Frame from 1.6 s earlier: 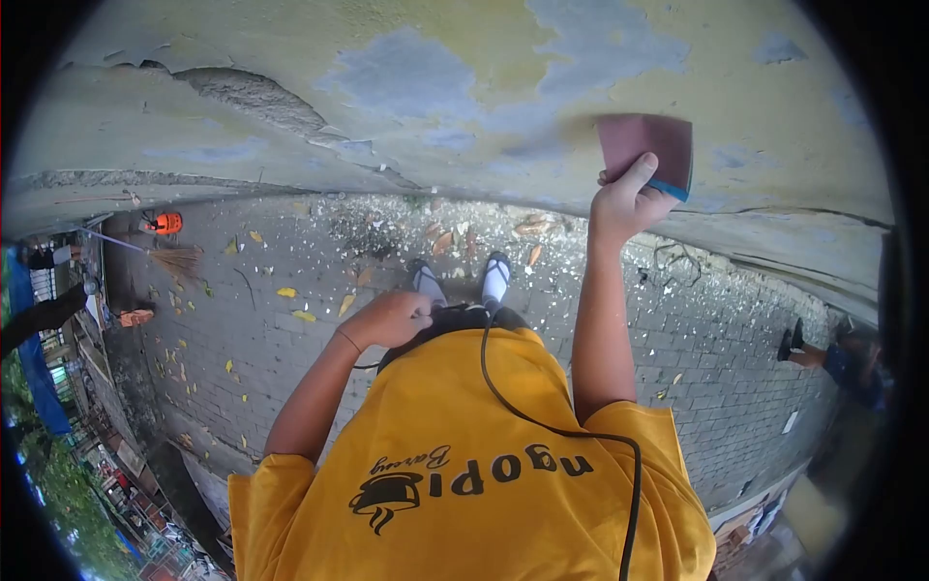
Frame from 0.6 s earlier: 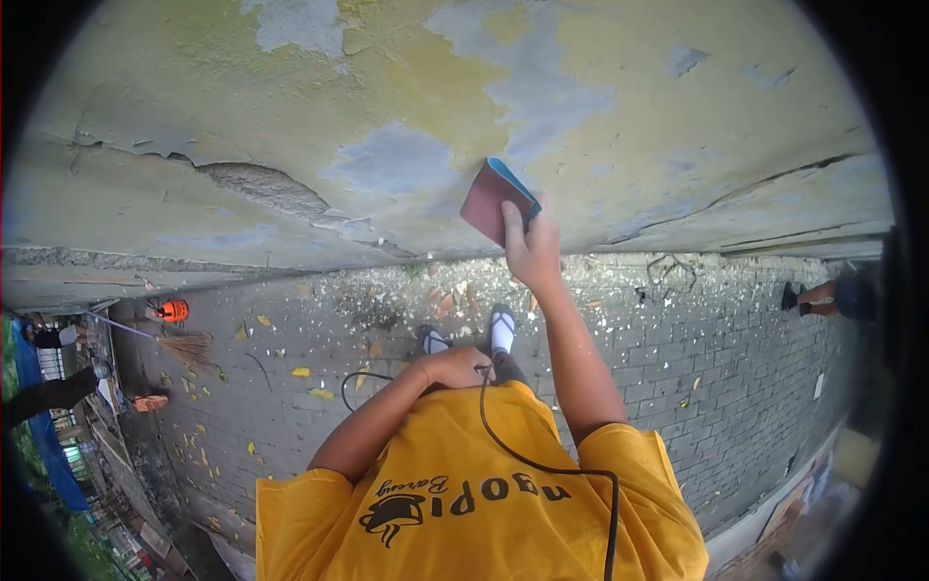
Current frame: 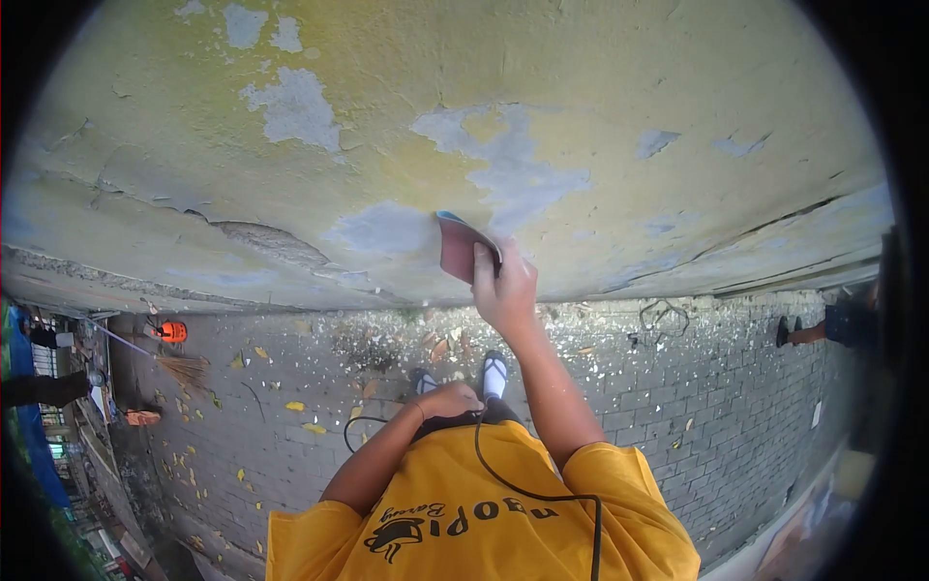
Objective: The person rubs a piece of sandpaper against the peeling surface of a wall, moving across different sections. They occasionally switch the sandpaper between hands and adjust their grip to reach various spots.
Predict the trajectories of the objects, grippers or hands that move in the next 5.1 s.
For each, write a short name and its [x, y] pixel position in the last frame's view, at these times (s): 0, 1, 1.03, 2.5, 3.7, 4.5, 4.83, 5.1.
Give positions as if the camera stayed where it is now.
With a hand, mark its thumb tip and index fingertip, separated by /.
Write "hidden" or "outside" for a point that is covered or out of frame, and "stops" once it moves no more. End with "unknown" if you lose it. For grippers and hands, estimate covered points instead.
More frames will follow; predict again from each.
folded reddish-brown sandpaper with blue backing: [464, 247] [448, 247] [439, 250] [316, 211] [472, 130] [327, 161] [322, 100] [363, 168]
left hand: [480, 407]/[473, 409] [297, 444]/[298, 444] [303, 448]/[304, 450] [329, 433]/[334, 437] [339, 443]/[342, 447] [340, 449]/[343, 452] [338, 448]/[339, 450] [348, 444]/[348, 445]
right hand: [497, 241]/[501, 232] [474, 252]/[482, 234] [464, 257]/[469, 239] [372, 235]/[330, 188] [461, 153]/[463, 142] [377, 171]/[333, 137] [385, 165]/[332, 113] [393, 211]/[358, 166]

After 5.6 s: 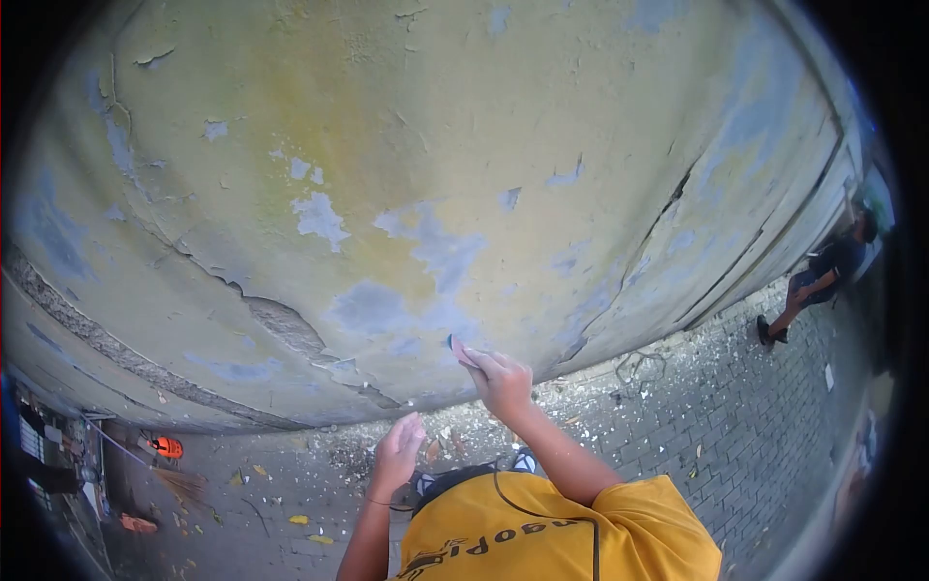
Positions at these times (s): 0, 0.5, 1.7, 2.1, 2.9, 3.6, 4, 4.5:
folded reddish-brown sandpaper with blue backing: [460, 350] [482, 381] [500, 318] [496, 315] [440, 326] [444, 345] [443, 334] [419, 346]
left hand: [416, 431]/[414, 418] [474, 374]/[476, 365] [484, 334]/[477, 307] [493, 332]/[480, 312] [466, 326]/[453, 317] [445, 337]/[443, 345] [444, 326]/[448, 332] [423, 337]/[424, 336]
right hand: [469, 364]/[466, 351] [559, 389]/[558, 365] [637, 430]/[638, 430] [634, 472]/[635, 471] [639, 453]/[639, 455] [633, 475]/[634, 477] [643, 441]/[641, 445] [633, 469]/[634, 469]

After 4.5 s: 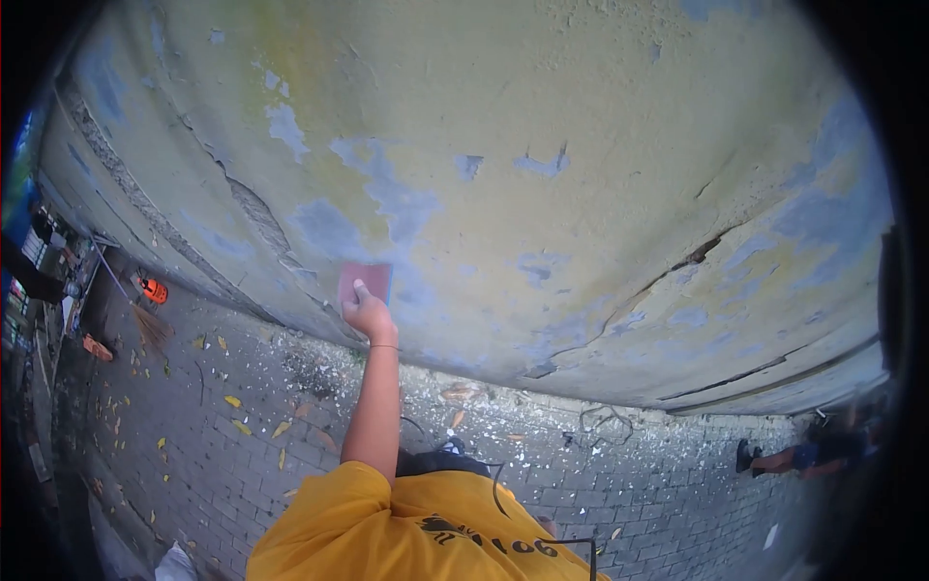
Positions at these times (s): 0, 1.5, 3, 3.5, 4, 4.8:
folded reddish-brown sandpaper with blue backing: [364, 285] [398, 284] [442, 303] [439, 290] [397, 272] [455, 320]
left hand: [371, 278]/[375, 278] [400, 286]/[409, 286] [443, 298]/[441, 295] [415, 285]/[414, 279] [404, 278]/[401, 271] [434, 310]/[431, 307]
right hand: [530, 515]/[533, 516] [553, 498]/[551, 500] [543, 499]/[543, 500] [535, 508]/[538, 510] [538, 497]/[539, 499] [542, 493]/[544, 494]

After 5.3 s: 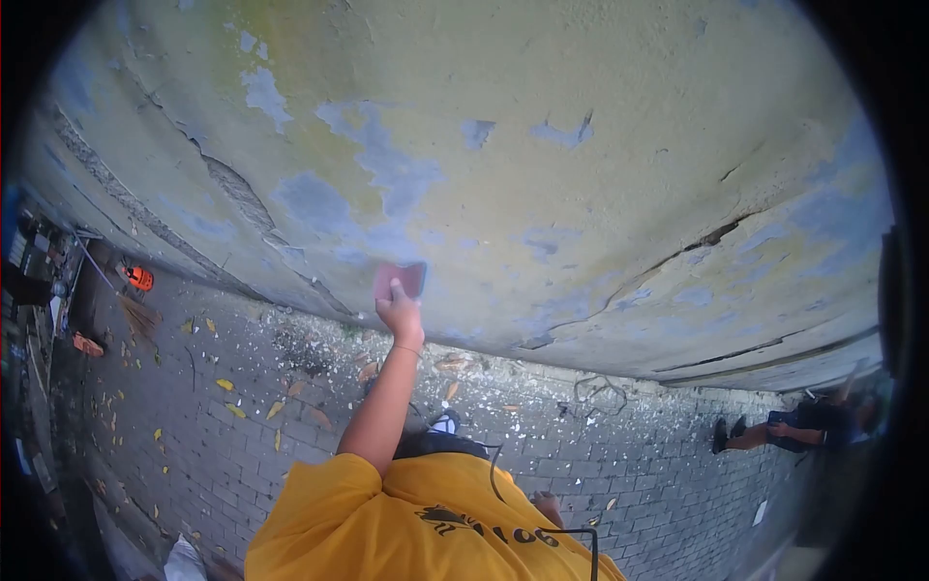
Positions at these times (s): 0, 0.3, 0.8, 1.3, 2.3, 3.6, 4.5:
folded reddish-brown sandpaper with blue backing: [401, 282] [456, 291] [453, 328] [521, 374] [498, 448] [684, 367] [748, 45]
left hand: [405, 277]/[410, 278] [442, 284]/[446, 285] [454, 320]/[456, 316] [516, 364]/[525, 359] [481, 416]/[480, 415] [413, 369]/[413, 365] [319, 417]/[318, 423]
right hand: [534, 491]/[534, 492] [534, 485]/[534, 487] [538, 479]/[539, 481] [545, 388]/[548, 375] [512, 454]/[521, 440] [678, 360]/[683, 352] unknown

